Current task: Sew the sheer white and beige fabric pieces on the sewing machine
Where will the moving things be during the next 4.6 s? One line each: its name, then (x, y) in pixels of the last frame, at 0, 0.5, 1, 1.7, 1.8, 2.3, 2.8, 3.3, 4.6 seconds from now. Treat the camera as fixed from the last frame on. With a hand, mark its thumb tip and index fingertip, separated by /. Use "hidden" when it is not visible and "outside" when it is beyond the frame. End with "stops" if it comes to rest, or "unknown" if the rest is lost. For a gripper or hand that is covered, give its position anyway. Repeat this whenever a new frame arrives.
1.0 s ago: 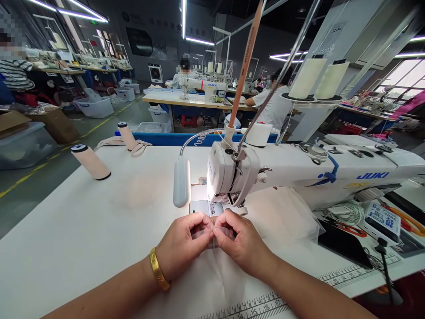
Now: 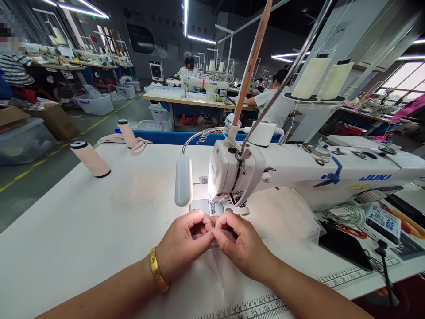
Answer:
sheer pale fabric piece: (218, 253) (218, 253) (219, 252) (219, 252) (220, 253) (217, 251) (217, 246) (218, 239) (217, 216)
left hand: (216, 236)/(208, 235) (217, 235)/(207, 236) (219, 231)/(212, 233) (220, 230)/(210, 240) (220, 230)/(208, 243) (209, 224)/(208, 236) (211, 224)/(215, 232) (209, 225)/(217, 224) (208, 221)/(211, 230)
right hand: (216, 232)/(221, 238) (216, 231)/(220, 237) (217, 228)/(222, 236) (217, 230)/(221, 235) (218, 229)/(222, 236) (219, 221)/(220, 227) (224, 223)/(215, 228) (226, 219)/(220, 220) (230, 216)/(224, 220)

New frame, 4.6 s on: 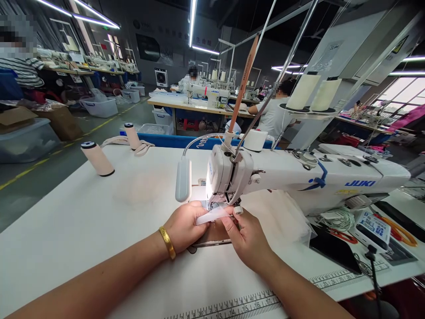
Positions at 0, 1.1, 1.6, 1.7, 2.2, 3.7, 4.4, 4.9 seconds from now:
sheer pale fabric piece: (214, 215) (211, 225) (212, 216) (212, 215) (211, 224) (210, 217) (208, 227) (213, 227)
left hand: (205, 221)/(207, 229) (203, 221)/(206, 228) (202, 218)/(208, 226) (201, 218)/(207, 226) (200, 230)/(211, 239) (203, 216)/(207, 223) (208, 235)/(196, 237) (208, 230)/(210, 239)
right hand: (226, 215)/(220, 219) (224, 229)/(226, 238) (221, 215)/(216, 222) (222, 215)/(216, 222) (223, 233)/(224, 243) (224, 221)/(214, 218) (220, 232)/(212, 235) (230, 234)/(223, 240)

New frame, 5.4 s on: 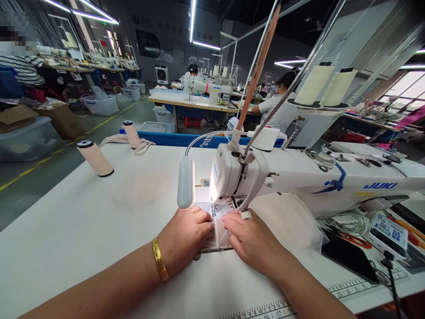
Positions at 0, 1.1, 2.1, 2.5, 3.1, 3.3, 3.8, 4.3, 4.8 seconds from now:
sheer pale fabric piece: (218, 227) (218, 221) (219, 225) (218, 223) (218, 222) (218, 231) (216, 229) (215, 224) (213, 216)
left hand: (210, 225)/(213, 233) (210, 222)/(215, 225) (211, 237)/(212, 234) (214, 234)/(210, 234) (219, 227)/(215, 241) (215, 240)/(223, 251) (208, 234)/(216, 247) (204, 231)/(212, 242) (207, 219)/(213, 226)
right hand: (238, 231)/(226, 233) (227, 224)/(223, 231) unknown

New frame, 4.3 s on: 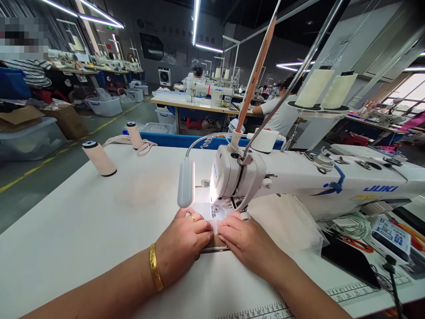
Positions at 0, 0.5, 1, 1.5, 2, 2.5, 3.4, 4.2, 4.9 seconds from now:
sheer pale fabric piece: (214, 224) (212, 217) (208, 212) (193, 233) (201, 246) (209, 244) (209, 249) (209, 252) (213, 248)
left hand: (203, 232)/(211, 243) (206, 220)/(212, 227) (208, 222)/(206, 210) (195, 224)/(191, 225) (191, 229)/(189, 226) (212, 231)/(198, 235) (215, 234)/(205, 235) (214, 234)/(207, 237) (211, 231)/(211, 243)
right hand: (224, 231)/(225, 243) (225, 224)/(217, 227) (223, 222)/(217, 218) (201, 245)/(191, 241) (218, 245)/(210, 255) (215, 236)/(216, 234) (219, 230)/(223, 239) (219, 231)/(221, 238) (222, 225)/(218, 234)

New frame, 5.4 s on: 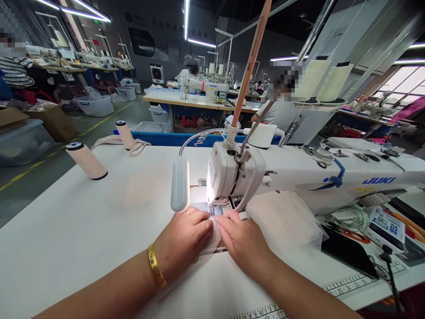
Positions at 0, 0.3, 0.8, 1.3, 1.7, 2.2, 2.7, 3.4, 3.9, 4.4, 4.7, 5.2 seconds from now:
sheer pale fabric piece: (213, 237) (213, 234) (211, 230) (213, 223) (213, 230) (213, 226) (212, 222) (210, 215) (209, 217) (223, 226) (213, 220) (214, 226)
left hand: (207, 224)/(215, 228) (208, 222)/(214, 228) (202, 243)/(203, 249) (203, 228)/(206, 239) (205, 234)/(215, 244) (205, 231)/(214, 236) (206, 226)/(212, 231) (204, 217)/(210, 221) (204, 228)/(197, 227) (210, 250)/(208, 249) (204, 238)/(212, 242) (206, 235)/(213, 243)
right hand: (224, 222)/(220, 231) (225, 220)/(219, 227) (223, 233)/(217, 242) (221, 232)/(218, 245) (226, 233)/(224, 248) (226, 228)/(224, 241) (227, 225)/(222, 237) (224, 222)/(212, 219) (235, 221)/(221, 219) unknown

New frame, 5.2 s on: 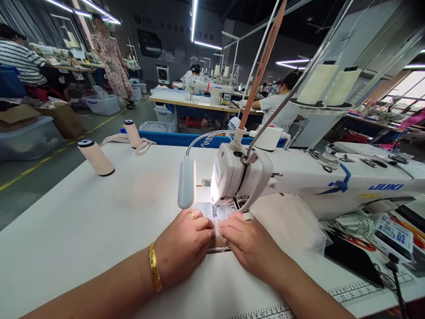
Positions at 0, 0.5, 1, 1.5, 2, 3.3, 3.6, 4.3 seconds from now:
sheer pale fabric piece: (218, 225) (216, 219) (208, 210) (205, 205) (166, 263) (127, 204) (134, 197) (136, 202)
left hand: (210, 233)/(216, 242) (209, 221)/(214, 227) (206, 200)/(205, 203) (209, 184)/(206, 181) (150, 270)/(170, 258) (108, 168)/(111, 177) unknown
right hand: (231, 233)/(224, 244) (236, 228)/(222, 227) (234, 222)/(217, 214) (234, 223)/(218, 219) (177, 285)/(162, 236) (145, 168)/(153, 172) (148, 168)/(153, 166) (154, 180)/(158, 172)

